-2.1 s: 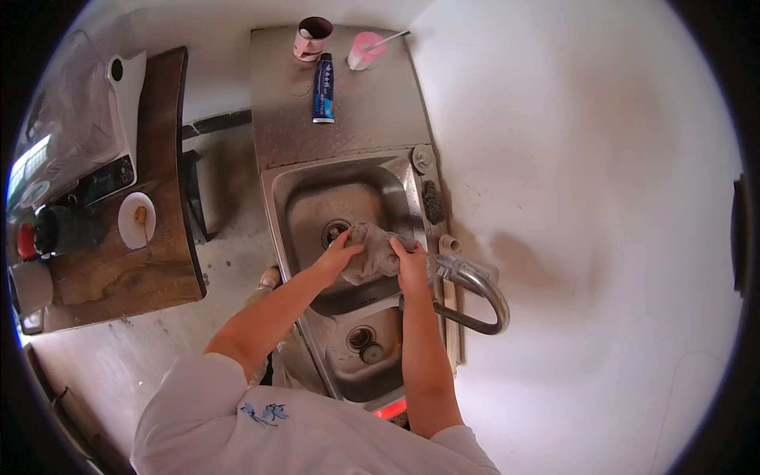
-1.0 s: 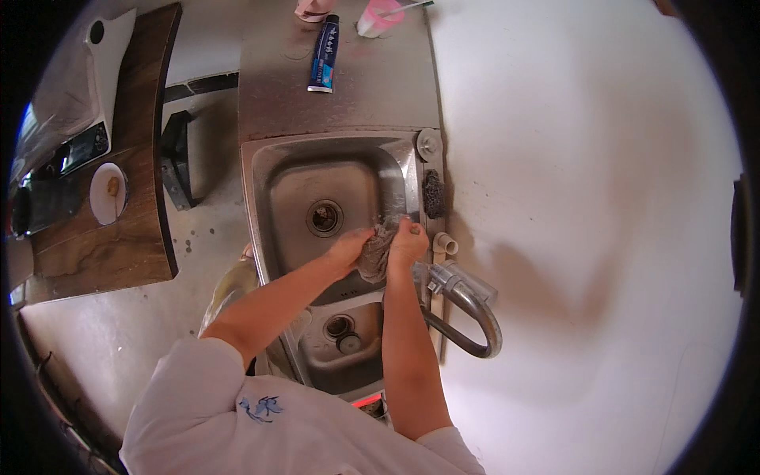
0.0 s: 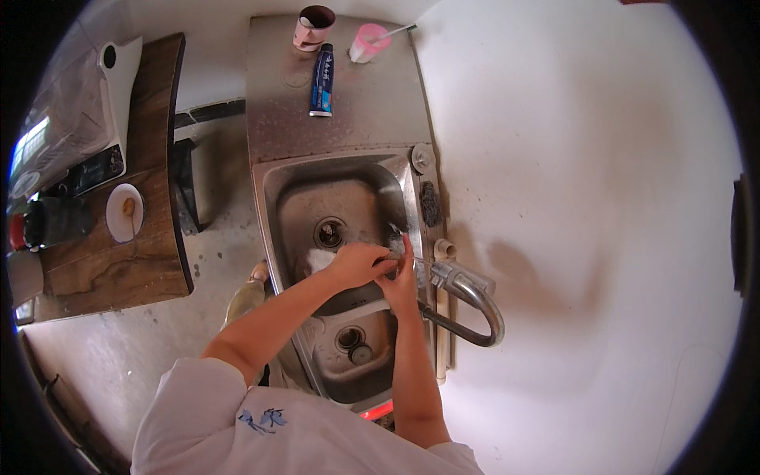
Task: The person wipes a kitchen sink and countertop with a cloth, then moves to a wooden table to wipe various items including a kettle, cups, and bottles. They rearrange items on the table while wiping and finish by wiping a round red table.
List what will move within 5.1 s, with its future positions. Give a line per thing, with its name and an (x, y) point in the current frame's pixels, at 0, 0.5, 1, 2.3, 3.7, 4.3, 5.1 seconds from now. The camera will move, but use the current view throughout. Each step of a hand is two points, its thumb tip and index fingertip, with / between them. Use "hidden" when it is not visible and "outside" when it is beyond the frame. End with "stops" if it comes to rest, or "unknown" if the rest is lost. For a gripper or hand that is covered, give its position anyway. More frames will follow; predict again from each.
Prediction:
gray cloth: (392, 253) (396, 264) (381, 262) (386, 248) (390, 257) (382, 248) (376, 270)
left hand: (391, 268)/(384, 262) (371, 263)/(373, 253) (386, 244)/(392, 250) (385, 231)/(398, 244) (390, 253)/(388, 249) (365, 237)/(354, 241) (379, 254)/(382, 263)
right hand: (368, 271)/(394, 237) (418, 256)/(418, 246) (396, 230)/(399, 252) (376, 254)/(400, 240) (411, 229)/(403, 245) (411, 231)/(419, 227) (394, 247)/(395, 238)

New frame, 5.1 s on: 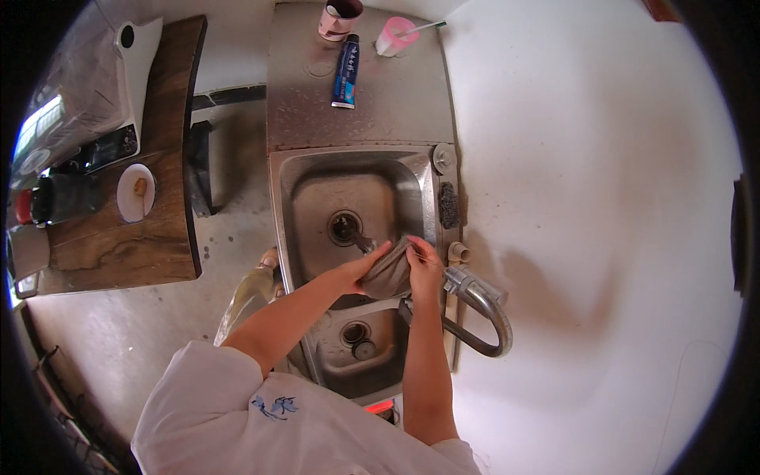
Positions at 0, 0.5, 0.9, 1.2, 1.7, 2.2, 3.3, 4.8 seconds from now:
gray cloth: (387, 270) (402, 261) (394, 269) (400, 276) (390, 248) (406, 252) (394, 253) (358, 272)
left hand: (391, 254)/(394, 263) (401, 253)/(420, 258) (385, 252)/(412, 267) (411, 282)/(416, 285) (395, 273)/(385, 264) (410, 250)/(418, 267) (400, 273)/(380, 256) (357, 296)/(346, 274)
right hand: (407, 248)/(409, 238) (426, 237)/(400, 216) (423, 240)/(404, 231) (407, 233)/(402, 236) (392, 223)/(395, 235) (427, 232)/(411, 216) (391, 228)/(396, 235) (389, 286)/(391, 276)

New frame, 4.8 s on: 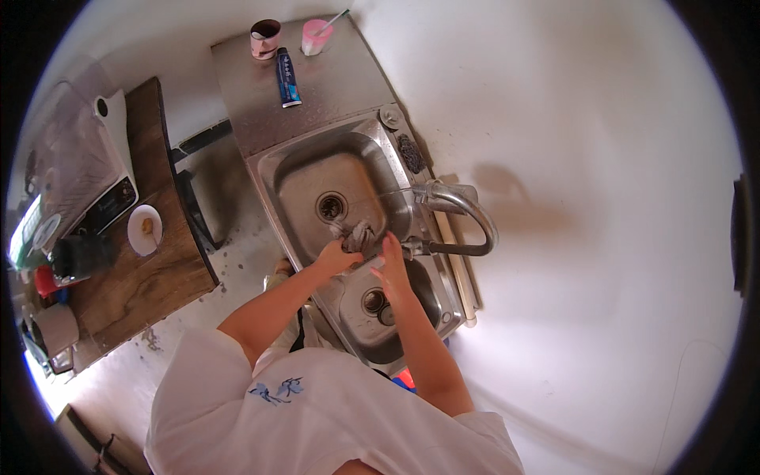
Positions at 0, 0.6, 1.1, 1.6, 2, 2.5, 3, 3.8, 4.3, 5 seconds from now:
gray cloth: (356, 237) (338, 236) (367, 259) (373, 221) (376, 215) (348, 229) (302, 188) (292, 129) (285, 134) (354, 95)
left hand: (361, 257)/(348, 245) (357, 264)/(331, 238) (357, 240)/(391, 257) (392, 245)/(390, 244) (388, 232)/(376, 231) (346, 234)/(343, 230) (271, 161)/(279, 158) (250, 125)/(238, 119) (272, 155)/(275, 138) (349, 111)/(348, 89)
right hand: (385, 237)/(386, 233) (399, 234)/(386, 227) (422, 241)/(393, 208) (367, 154)/(370, 190) (376, 177)/(378, 193) (368, 217)/(364, 204) (364, 220)/(369, 213) (355, 134)/(356, 127) (279, 154)/(286, 137) (355, 85)/(367, 80)

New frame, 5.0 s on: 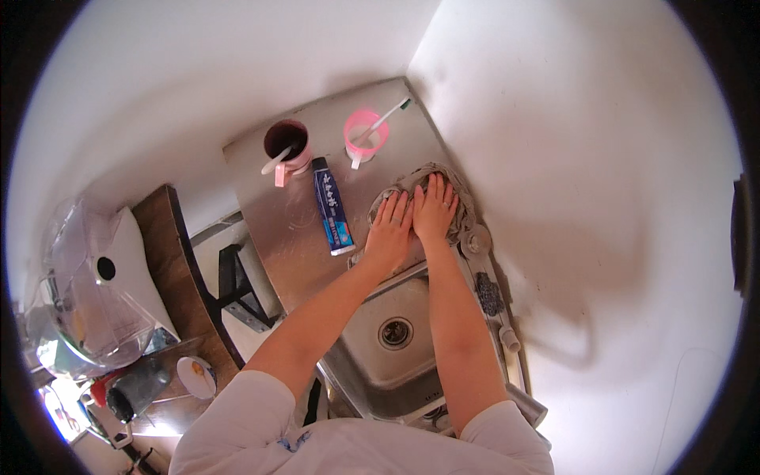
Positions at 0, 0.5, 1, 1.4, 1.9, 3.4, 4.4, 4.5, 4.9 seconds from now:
gray cloth: (418, 204) (398, 232) (405, 221) (398, 235) (347, 238) (325, 248) (302, 180) (292, 165) (288, 143)
blue toothpaste tube: (332, 208) (332, 208) (325, 182) (327, 239) (314, 180) (413, 244) stops
pink mug with dark interior: (287, 147) (287, 147) (287, 147) (287, 147) (287, 147) (449, 191) (442, 192) stops
left hand: (412, 231)/(410, 201) (387, 276)/(382, 248) (356, 209)/(328, 182) (328, 259)/(310, 226) (322, 200)/(302, 179) (433, 253)/(436, 221) (290, 218)/(284, 194) (283, 193)/(278, 171) (279, 164)/(278, 145)
right hand: (418, 189)/(433, 175) (395, 231)/(402, 210) (367, 232)/(394, 201) (370, 229)/(392, 206) (307, 264)/(317, 233) (285, 283)/(292, 248) (290, 192)/(303, 166) (285, 169)/(297, 146) (287, 144)/(295, 125)

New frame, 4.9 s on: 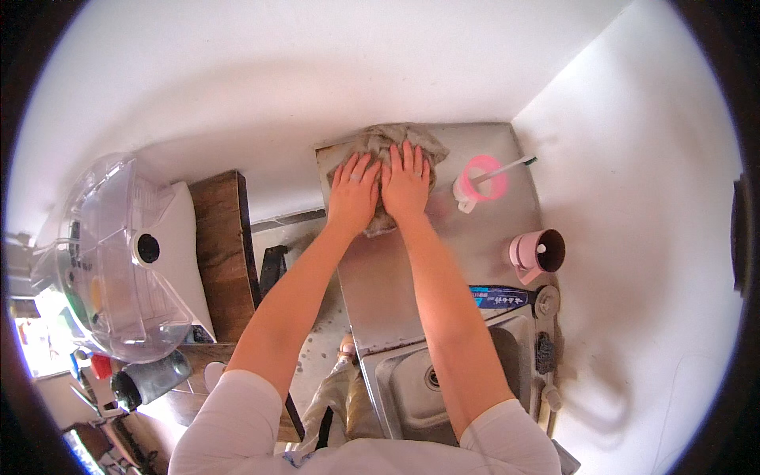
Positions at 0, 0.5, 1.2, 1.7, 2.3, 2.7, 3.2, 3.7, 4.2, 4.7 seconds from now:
gray cloth: (386, 164) (385, 239) (475, 168) (392, 197) (402, 214) (388, 256) (384, 347) (277, 371) (256, 274) (260, 204)
pink and white cup with toothbrush: (480, 182) (480, 182) (507, 186) (480, 184) stops
white bowl with spoon: (214, 375) (214, 375) (214, 375) (214, 375) (214, 375) (214, 375) (214, 375) (214, 375) (214, 375) (219, 391)
left hand: (373, 184)/(376, 163) (407, 256)/(389, 219) (497, 194)/(500, 165) (402, 218)/(396, 185) (387, 247)/(386, 216) (388, 298)/(380, 264) (377, 383)/(383, 364) (306, 401)/(280, 378) (244, 383)/(229, 365) (229, 399)/(220, 385)
right hand: (385, 165)/(395, 146) (453, 219)/(468, 218) (503, 218)/(495, 227) (478, 208)/(470, 211) (391, 221)/(398, 199) (384, 271)/(385, 249) (389, 359)/(387, 352) (283, 359)/(281, 352) (247, 299)/(245, 275) (242, 228)/(239, 205)

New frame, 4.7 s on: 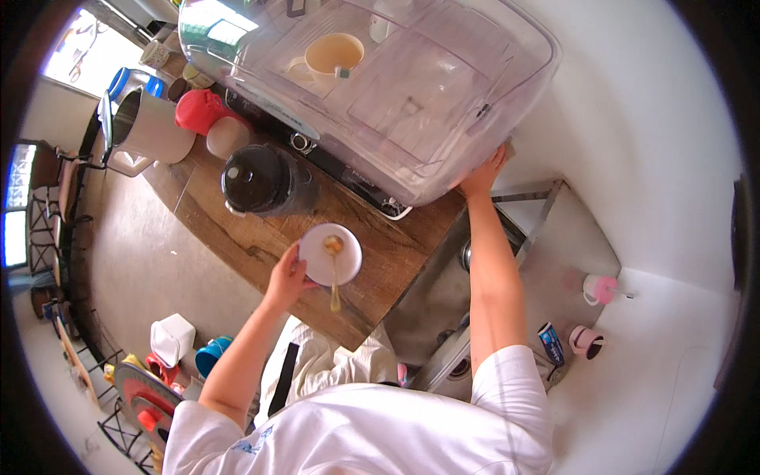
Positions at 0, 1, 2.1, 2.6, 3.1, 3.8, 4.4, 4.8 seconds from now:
gray cloth: (496, 157) hidden (308, 273) (259, 239) (227, 189) (296, 262) (301, 281) (326, 265)
white bowl with spoon: (329, 254) (314, 249) (314, 249) (314, 249) (314, 249) (314, 249) (343, 243) (391, 245)
left hand: (304, 261)/(302, 240) (467, 194)/(457, 162) (298, 291)/(297, 267) (265, 247)/(251, 217) (231, 189)/(220, 163) (300, 289)/(301, 251) (322, 305)/(306, 256) (346, 292)/(351, 243)
right hand: (464, 152)/(477, 137) (467, 148)/(477, 130) (323, 316)/(327, 289) (263, 291)/(271, 250) (225, 232)/(234, 190) (312, 308)/(320, 281) (367, 250)/(371, 241) (423, 261)/(422, 257)

